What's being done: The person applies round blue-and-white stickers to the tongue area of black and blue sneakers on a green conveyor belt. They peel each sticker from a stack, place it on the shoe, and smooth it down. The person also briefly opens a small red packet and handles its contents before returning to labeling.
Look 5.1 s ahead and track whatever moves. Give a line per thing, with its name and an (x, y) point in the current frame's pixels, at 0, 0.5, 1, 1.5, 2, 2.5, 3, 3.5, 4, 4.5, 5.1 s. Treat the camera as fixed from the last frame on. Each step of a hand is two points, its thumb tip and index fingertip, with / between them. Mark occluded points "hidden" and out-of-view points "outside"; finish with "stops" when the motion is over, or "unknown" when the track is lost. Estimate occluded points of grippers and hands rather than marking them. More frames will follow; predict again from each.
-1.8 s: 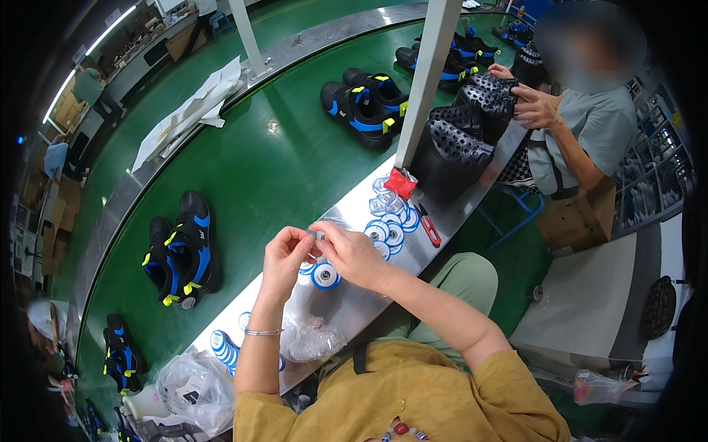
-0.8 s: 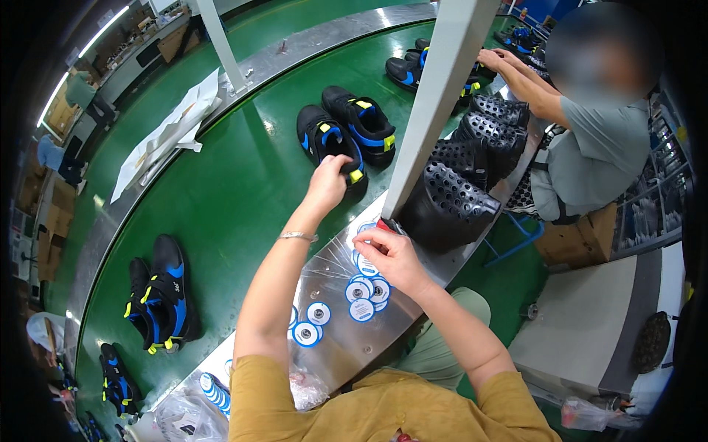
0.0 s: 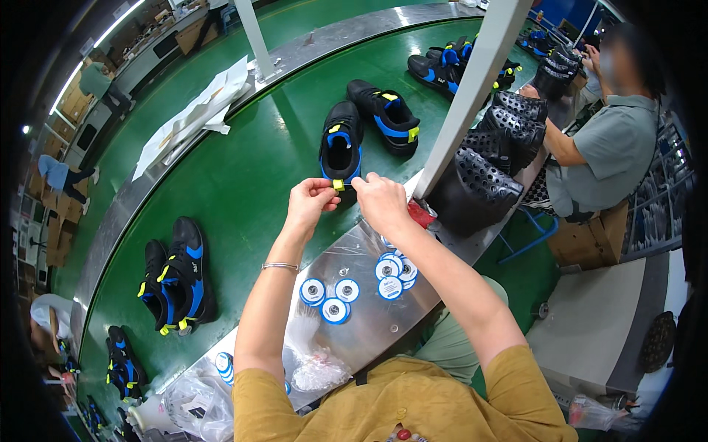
black and blue sneaker: (341, 149) (320, 167) stops
round blue-and-white tag: hidden hidden (335, 199) (328, 204) (320, 206) (319, 212) (308, 248) stops
thin clear plastic loop fastener: hidden hidden hidden hidden hidden hidden hidden hidden (332, 250) (359, 259) (350, 258)
left hand: (333, 188)/(332, 184) (312, 181)/(312, 183) (330, 181)/(330, 184) (314, 185)/(318, 182) (316, 197)/(318, 180) (313, 200)/(314, 182) (264, 266)/(253, 246) (305, 319)/(283, 298) (316, 328)/(299, 306) (320, 281)/(309, 270) (313, 274)/(308, 265)
right hand: (360, 190)/(362, 189) (354, 183)/(353, 179) (355, 173)/(352, 171) (335, 179)/(332, 178) (321, 190)/(319, 190) (316, 199)/(318, 197) (329, 278)/(326, 274) (309, 293)/(311, 293) (347, 232)/(345, 236) (366, 254)/(365, 258) (355, 265)/(357, 265)

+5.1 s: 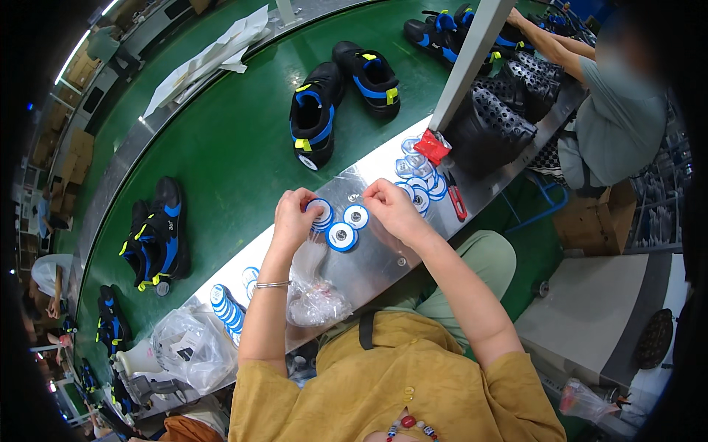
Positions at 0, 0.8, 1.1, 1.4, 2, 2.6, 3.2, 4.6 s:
red snack packet: (433, 147) (433, 147) (433, 147) (433, 147) (433, 147) (433, 147) (431, 149) (423, 234)
round blue-and-white tag: (317, 211) (320, 204) (323, 203) (330, 205) (342, 214) (364, 229) (387, 245) hidden
thin clear plastic loop fastener: (357, 190) (335, 189) (334, 186) (334, 188) (336, 206) (365, 206) (356, 225) hidden
left hand: (316, 209)/(311, 200) (320, 201)/(315, 200) (326, 201)/(321, 201) (330, 209)/(326, 205) (334, 211)/(335, 218) (362, 213)/(366, 206) (345, 204)/(351, 208) (398, 240)/(405, 223)
right hand: (362, 197)/(364, 198) (335, 197)/(339, 198) (336, 195)/(341, 194) (338, 198)/(340, 195) (341, 223)/(346, 220) (363, 217)/(362, 219) (444, 157)/(453, 148) (438, 237)/(435, 214)

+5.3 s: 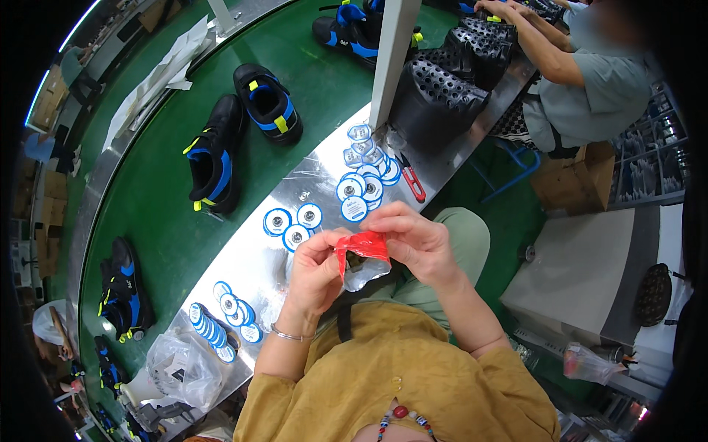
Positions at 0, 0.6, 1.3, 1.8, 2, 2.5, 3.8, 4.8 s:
red snack packet: (363, 254) (366, 250) (373, 248) (394, 210) (395, 206) (375, 219) (353, 218) (423, 218)
left hand: (342, 253)/(348, 242) (349, 250)/(353, 235) (380, 274)/(363, 235) (345, 219)/(347, 195) (333, 191)/(344, 187) (299, 192)/(341, 178) (328, 196)/(365, 189) unknown
right hand: (382, 250)/(371, 228) (383, 245)/(373, 229) (406, 241)/(392, 225) (414, 208)/(404, 191) (415, 206)/(407, 188) (387, 219)/(384, 200) (368, 220)/(360, 196) (454, 210)/(418, 188)

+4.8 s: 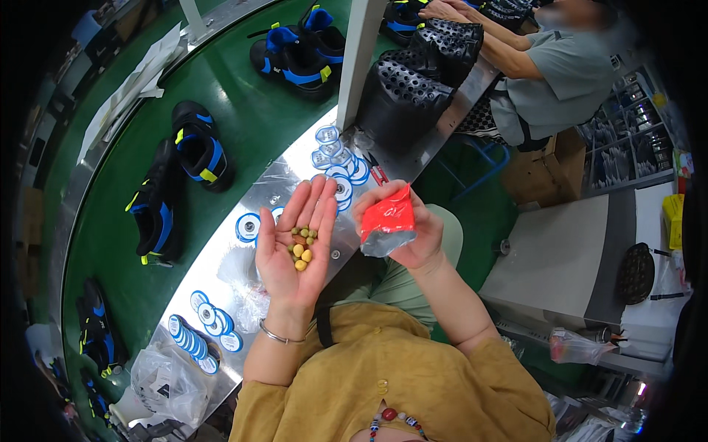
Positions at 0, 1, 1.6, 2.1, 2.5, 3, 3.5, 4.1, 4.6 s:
red snack packet: (387, 221) (340, 215) (406, 176) (416, 187) (425, 192) (416, 201) (413, 205) (427, 198) (417, 210)
handful of nuts and beans: hidden (335, 246) (316, 243) (316, 257) (320, 279) (327, 318) (338, 372) (341, 291) hidden
right hand: (420, 211)/(382, 190) (351, 207)/(345, 184) (420, 164)/(415, 156) (429, 176)/(421, 174) (439, 184)/(431, 184) (429, 193)/(423, 190) (425, 199)/(420, 194) stops

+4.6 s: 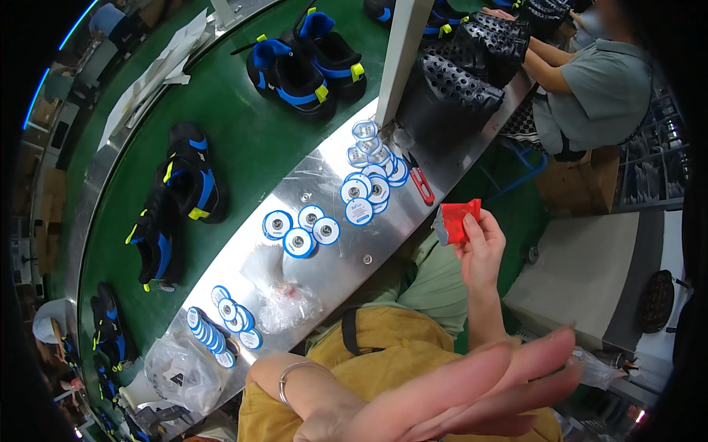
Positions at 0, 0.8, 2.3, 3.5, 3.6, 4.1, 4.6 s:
red snack packet: (457, 221) (484, 245) hidden hidden hidden hidden hidden
left hand: outside/(536, 303) (477, 243)/(478, 238) (531, 291)/(522, 289) outside outside outside (207, 385)/(202, 378)
right hand: (471, 213)/(464, 209) (492, 257)/(494, 242) unknown

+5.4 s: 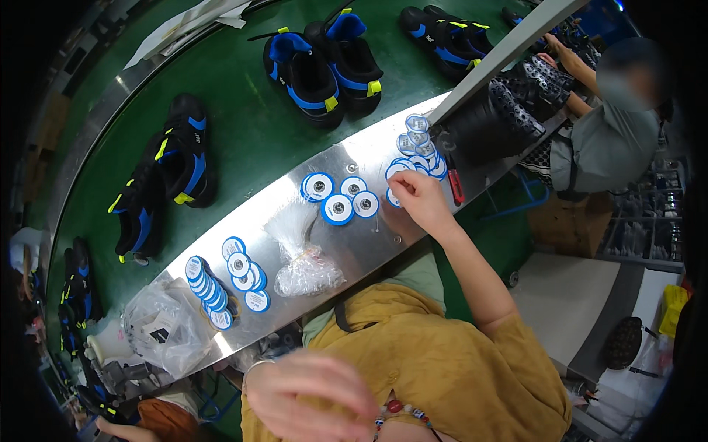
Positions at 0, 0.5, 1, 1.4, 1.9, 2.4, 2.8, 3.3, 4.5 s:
black and blue sneaker: (302, 77) (302, 77) (302, 77) (302, 77) (302, 77) (302, 77) (302, 77) (331, 76) (314, 88)
black and blue sneaker: (348, 64) (348, 64) (348, 64) (348, 64) (348, 64) (348, 64) (348, 64) (365, 42) (354, 51)
round blue-and-white tag: (365, 203) (368, 201) (370, 199) (377, 196) (387, 191) (384, 183) hidden hidden hidden
thin clear plastic loop fastener: hidden hidden hidden hidden (391, 175) (368, 151) hidden hidden (331, 128)
left hand: (336, 430)/(358, 428) (379, 200)/(377, 187) (360, 195)/(358, 186) (375, 199)/(373, 184) (389, 196)/(385, 187) (390, 191)/(387, 179) (312, 127)/(287, 99) (343, 127)/(333, 108) (305, 122)/(306, 124)
right hand: (394, 186)/(392, 183) (390, 216)/(392, 217) (380, 201)/(383, 202) (408, 206)/(408, 208) (400, 177)/(393, 169) (383, 156)/(374, 147) (343, 105)/(343, 106) (381, 75)/(380, 76) (355, 126)/(352, 121)

